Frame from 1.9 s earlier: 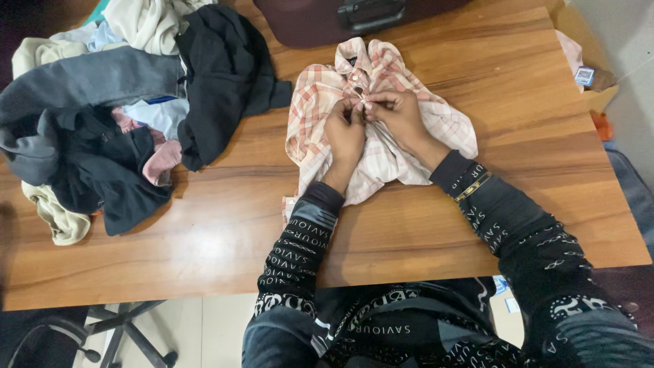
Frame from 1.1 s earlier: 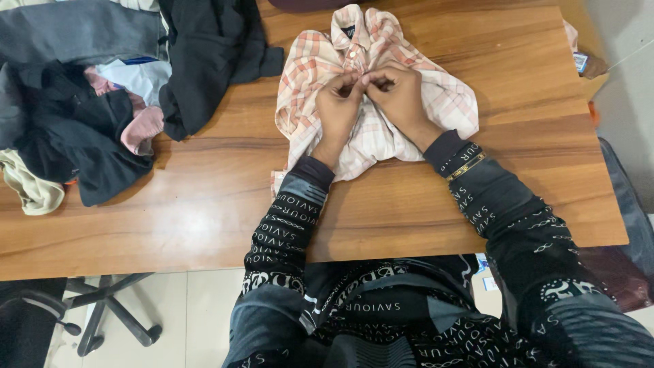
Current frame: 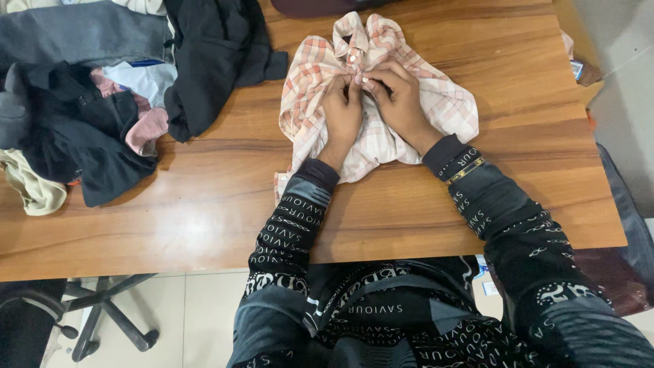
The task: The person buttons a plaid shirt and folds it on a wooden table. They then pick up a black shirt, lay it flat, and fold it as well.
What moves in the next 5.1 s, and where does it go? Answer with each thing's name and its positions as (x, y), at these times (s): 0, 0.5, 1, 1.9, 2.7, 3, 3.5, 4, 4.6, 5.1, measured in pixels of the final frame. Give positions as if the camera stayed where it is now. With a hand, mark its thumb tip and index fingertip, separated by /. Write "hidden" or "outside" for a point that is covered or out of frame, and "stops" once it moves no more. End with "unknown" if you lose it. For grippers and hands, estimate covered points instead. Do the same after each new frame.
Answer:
left hand: (357, 78)/(356, 82) (340, 72)/(340, 66) (338, 77)/(343, 61) (357, 121)/(356, 116) (362, 118)/(357, 114) (363, 114)/(363, 111) (365, 113)/(363, 111) (363, 114)/(361, 111) (358, 111)/(362, 115) (363, 113)/(370, 116)
right hand: (368, 80)/(366, 74) (379, 96)/(380, 80) (407, 62)/(422, 55) (393, 113)/(390, 100) (370, 117)/(378, 106) (371, 113)/(379, 105) (372, 112)/(377, 105) (372, 117)/(375, 109) (365, 121)/(373, 111) (366, 125)/(372, 114)

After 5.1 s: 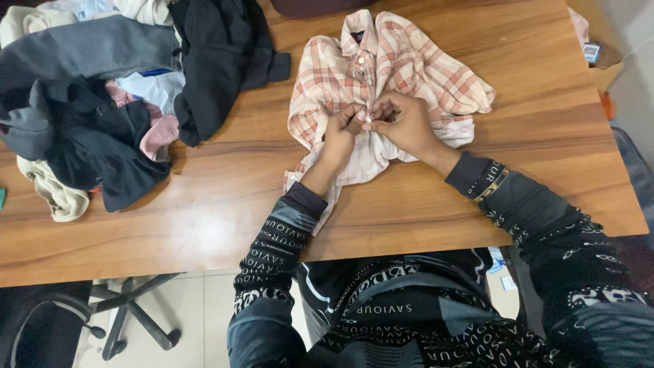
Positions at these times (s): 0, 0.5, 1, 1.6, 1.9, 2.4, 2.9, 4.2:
left hand: (364, 112)/(372, 115) (367, 119)/(366, 115) (361, 114)/(366, 111) (357, 106)/(362, 108) (361, 111)/(360, 107) (334, 121)/(333, 118) (344, 138)/(330, 130) (388, 199)/(369, 199)
right hand: (368, 124)/(374, 113) (370, 122)/(373, 112) (371, 118)/(371, 107) (372, 117)/(365, 106) (401, 114)/(401, 108) (410, 102)/(416, 94) (414, 86)/(427, 83) (430, 163)/(430, 153)

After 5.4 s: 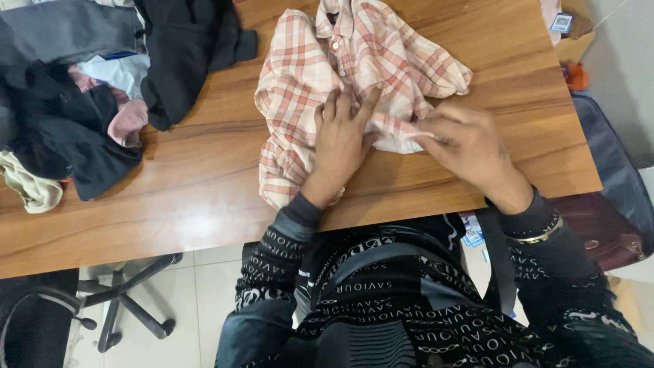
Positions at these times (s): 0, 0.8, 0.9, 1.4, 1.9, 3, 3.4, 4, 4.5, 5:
pink and cream plaid shirt: (349, 87) (351, 68) (345, 70) (333, 85) (333, 74) (335, 84) (334, 83) (337, 92) stops
left hand: (373, 134)/(376, 89) (338, 50)/(332, 54) (323, 46)/(316, 44) (345, 108)/(304, 69) (316, 155)/(303, 120) (320, 127)/(317, 125) (320, 128)/(315, 126) (340, 128)/(338, 131) (342, 123)/(342, 125) (341, 124)/(340, 125)
right hand: (417, 139)/(412, 124) (480, 153)/(450, 129) (497, 163)/(491, 140) (380, 163)/(382, 158) (430, 119)/(419, 102) (354, 115)/(359, 115) (355, 112)/(362, 108) (358, 127)/(357, 128) (346, 134)/(348, 131) (353, 123)/(351, 124)

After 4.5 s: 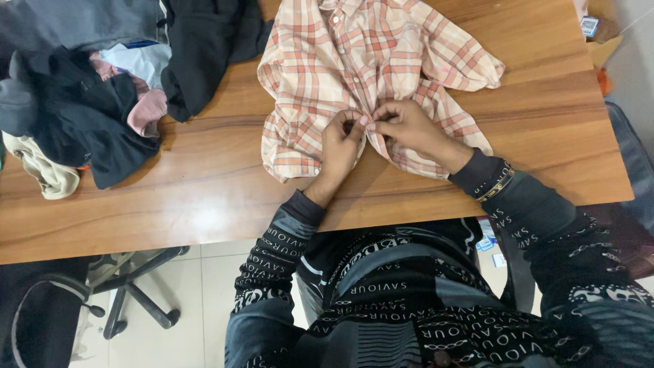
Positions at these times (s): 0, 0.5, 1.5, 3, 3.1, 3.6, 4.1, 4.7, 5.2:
left hand: (365, 117)/(364, 118) (364, 117)/(363, 118) (363, 114)/(364, 116) (363, 112)/(368, 116) (366, 115)/(367, 117) (362, 114)/(365, 118) (361, 114)/(367, 121) (359, 111)/(366, 122) (346, 103)/(352, 112)
right hand: (369, 128)/(370, 125) (377, 117)/(374, 118) (368, 120)/(368, 114) (372, 120)/(374, 114) (370, 122)/(374, 114) (363, 126)/(371, 117) (367, 124)/(367, 114) (378, 122)/(370, 112) (367, 130)/(369, 109)

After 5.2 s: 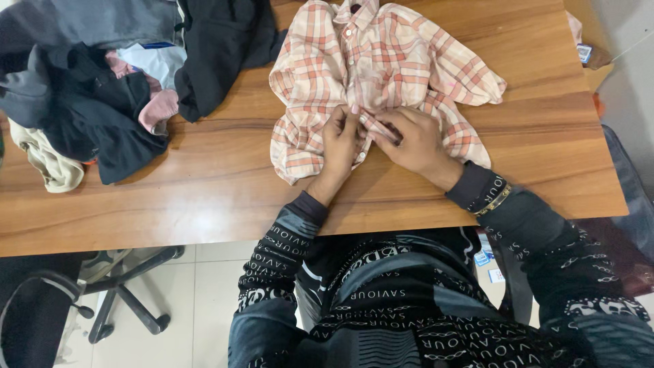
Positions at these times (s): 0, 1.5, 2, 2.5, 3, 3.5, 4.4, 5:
pink and cream plaid shirt: (372, 86) (374, 92) stops
left hand: (354, 110)/(360, 118) (365, 165)/(359, 162) (366, 168)/(361, 165) (383, 170)/(378, 163) (384, 164)/(381, 157) stops
right hand: (375, 137)/(378, 116) (412, 169)/(410, 160) (402, 180)/(399, 174) (398, 168)/(393, 165) (398, 166)/(395, 162) (396, 165)/(396, 159) (394, 171)/(390, 159) (393, 166)/(391, 156)

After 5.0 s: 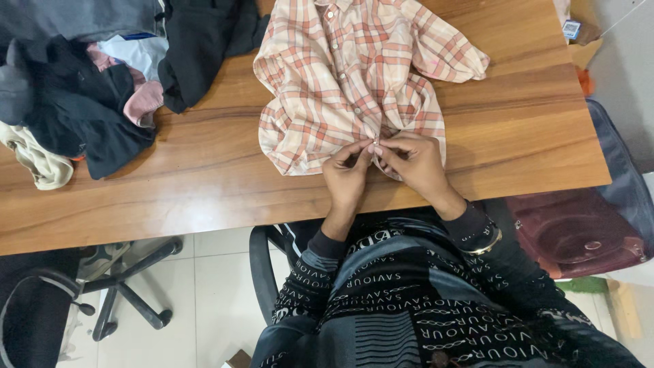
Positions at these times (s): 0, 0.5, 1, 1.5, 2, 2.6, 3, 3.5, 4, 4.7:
pink and cream plaid shirt: (358, 80) (356, 81) (356, 83) (356, 84) (356, 82) (357, 83) (356, 86) (357, 86) (359, 90) (354, 96)
left hand: (371, 147)/(370, 139) (367, 143)/(366, 142) (367, 146)/(358, 141) (370, 146)/(361, 148) (369, 145)/(360, 144) (366, 143)/(355, 136) (365, 140)/(353, 127) (363, 168)/(354, 146) (342, 169)/(337, 168) (341, 194)/(343, 184)
right hand: (378, 149)/(376, 140) (374, 152)/(376, 145) (373, 156)/(374, 143) (378, 155)/(380, 144) (378, 149)/(378, 138) (374, 156)/(376, 144) (372, 163)/(373, 148) (389, 154)/(390, 140) (397, 171)/(398, 166) (401, 179)/(400, 166)

